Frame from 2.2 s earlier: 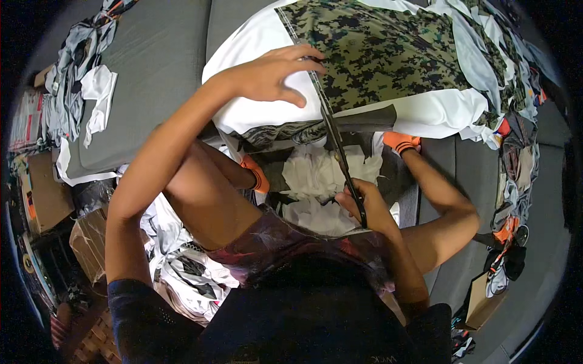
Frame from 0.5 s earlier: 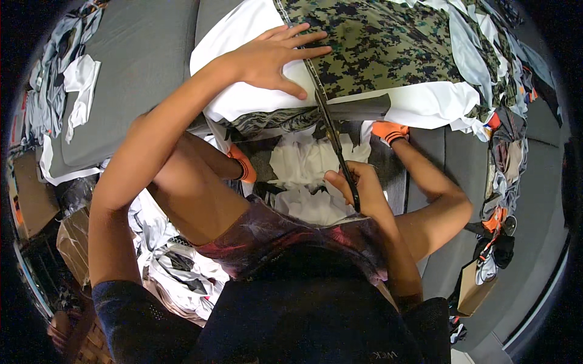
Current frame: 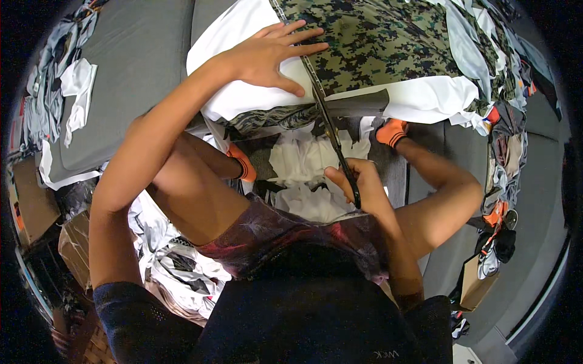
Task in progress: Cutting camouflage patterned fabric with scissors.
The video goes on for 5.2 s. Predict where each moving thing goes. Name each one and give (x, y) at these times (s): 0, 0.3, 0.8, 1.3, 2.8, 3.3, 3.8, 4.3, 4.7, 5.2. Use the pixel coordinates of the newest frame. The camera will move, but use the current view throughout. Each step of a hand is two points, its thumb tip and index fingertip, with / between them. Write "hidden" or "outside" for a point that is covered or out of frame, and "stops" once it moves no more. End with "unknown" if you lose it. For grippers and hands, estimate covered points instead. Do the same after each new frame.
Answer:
large black scissors: (333, 138) (333, 138) (332, 135) (329, 118) (324, 106) (324, 106) (322, 104) (325, 104) (317, 89) (316, 87)
white and camouflage fabric sheet: (251, 96) (251, 96) (251, 96) (251, 96) (252, 73) (252, 80) stops
right hand: (327, 173)/(343, 186) (327, 175)/(342, 188) (332, 178)/(343, 191) (326, 156)/(342, 174) (320, 144)/(340, 164) (319, 138)/(336, 159) (317, 133)/(336, 157) (321, 133)/(343, 159) (313, 111)/(338, 139) (311, 109)/(336, 138)

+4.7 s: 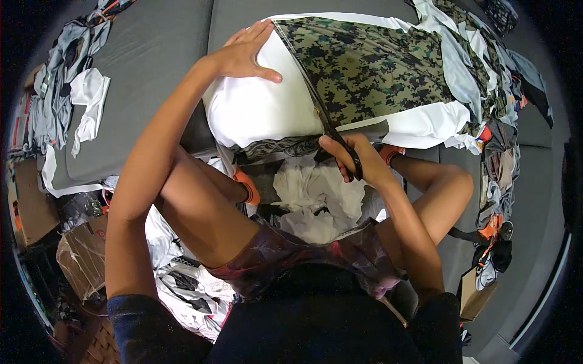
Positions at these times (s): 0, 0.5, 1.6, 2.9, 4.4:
large black scissors: (325, 122) (324, 119) (319, 108) (312, 97) (308, 83)
right hand: (322, 142)/(343, 167) (320, 140)/(342, 166) (313, 125)/(338, 152) (304, 109)/(331, 139) (297, 90)/(322, 121)

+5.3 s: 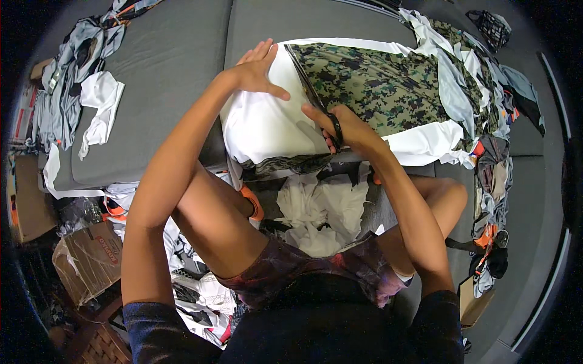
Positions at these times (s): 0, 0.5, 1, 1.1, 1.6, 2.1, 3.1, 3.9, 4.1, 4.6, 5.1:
large black scissors: (318, 105) (319, 101) (314, 101) (312, 97) (307, 89) (307, 89) (403, 98) (454, 124) (458, 129) (455, 127) (397, 125)
camouflage fabric panel: (373, 89) (373, 89) (373, 89) (373, 89) (373, 89) (373, 89) (373, 89) (387, 103) (398, 104) (430, 75) (427, 66)
white and camouflage fabric sheet: (269, 126) (271, 119) (267, 117) (267, 116) (267, 115) (265, 116) (280, 121) (468, 151) (468, 151) (468, 151) (326, 134)
left hand: (283, 97)/(274, 45) (285, 55)/(272, 40) (267, 48)/(263, 48) (271, 51)/(266, 51) (271, 50)/(265, 50) (270, 51)/(266, 51) (249, 58)/(247, 57) (403, 142)/(408, 125) (417, 123)/(420, 119) (457, 71)/(465, 66) (266, 91)/(249, 61)
right hand: (305, 110)/(327, 138) (311, 109)/(327, 137) (306, 109)/(326, 139) (302, 101)/(323, 133) (296, 93)/(319, 124) (292, 94)/(313, 124) (422, 111)/(419, 138) (473, 139)/(461, 152) (477, 145)/(464, 157) (470, 139)/(462, 155) (407, 146)/(418, 156)

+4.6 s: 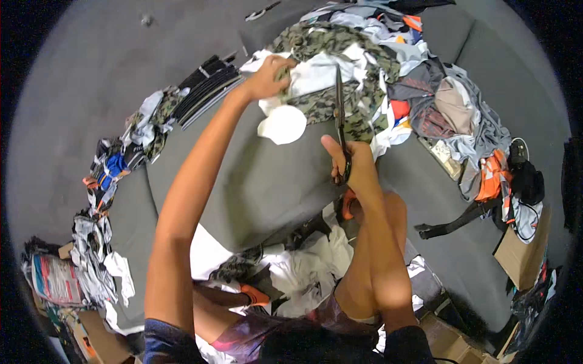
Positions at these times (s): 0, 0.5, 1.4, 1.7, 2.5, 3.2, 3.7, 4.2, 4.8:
large black scissors: (341, 126) (308, 167) (253, 177) (275, 191) stops
white and camouflage fabric sheet: (211, 255) (198, 252) (164, 302) (141, 302) (167, 254) (214, 186) (200, 198) (208, 190) (208, 190)
left hand: (288, 82)/(293, 65) (188, 231)/(171, 216) (121, 218)/(121, 218) (114, 248)/(97, 231) (66, 279)/(61, 267) (116, 184)/(117, 184) (155, 267)/(146, 252) (191, 330)/(178, 320) (183, 218)/(176, 208)
right hand: (325, 143)/(336, 164) (301, 194)/(323, 190) (185, 249)/(184, 223) (77, 181)/(85, 163) outside (281, 42)/(293, 40) (255, 159)/(251, 140) (267, 147)/(260, 138) (268, 140)/(260, 129)

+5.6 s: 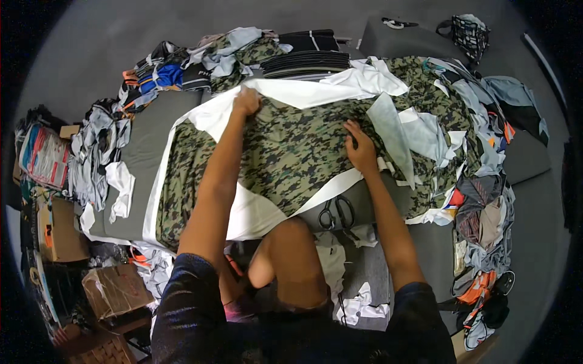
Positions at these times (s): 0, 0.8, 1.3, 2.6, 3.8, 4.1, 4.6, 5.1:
large black scissors: (335, 209) (335, 209) (335, 209) (336, 209) (342, 159) (356, 157) (335, 265) (316, 254)
white and camouflage fabric sheet: (282, 157) (263, 160) (266, 154) (233, 194) stops
left hand: (256, 97)/(253, 87) (175, 124)/(171, 122) (246, 100)/(249, 92) (272, 215)/(264, 182) (226, 192)/(232, 175) (235, 194)/(237, 175) (279, 212)/(296, 197) (284, 216)/(304, 196)
right hand: (349, 138)/(346, 125) (353, 139)/(350, 127) (354, 140)/(350, 128) (337, 214)/(345, 203) (349, 172)/(362, 166) (357, 176)/(369, 170) (335, 290)/(342, 289) (320, 279)/(330, 280)

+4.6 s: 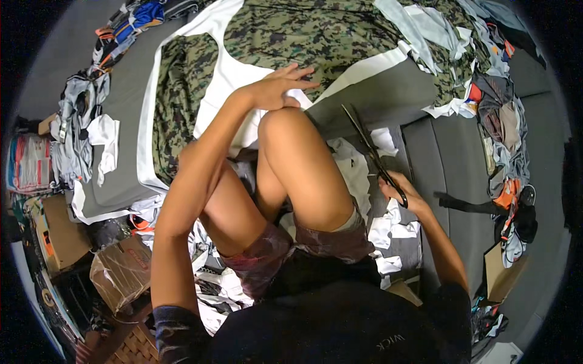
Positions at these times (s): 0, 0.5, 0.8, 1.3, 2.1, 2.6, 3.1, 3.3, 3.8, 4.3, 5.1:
large black scissors: (373, 155) (351, 146) (353, 137) (352, 136) (350, 135) (349, 139) (346, 139) stops
left hand: (296, 103)/(313, 83) (303, 107)/(323, 79) (302, 105)/(322, 74) stops
right hand: (379, 187)/(385, 187) (358, 176)/(369, 177) (362, 165)/(373, 168) (360, 162)/(376, 169) (359, 162)/(373, 171) (357, 163)/(372, 174) (352, 166)/(368, 178) (350, 168)/(366, 178) (349, 172)/(362, 182) (354, 167)/(364, 175) (346, 169)/(362, 179)

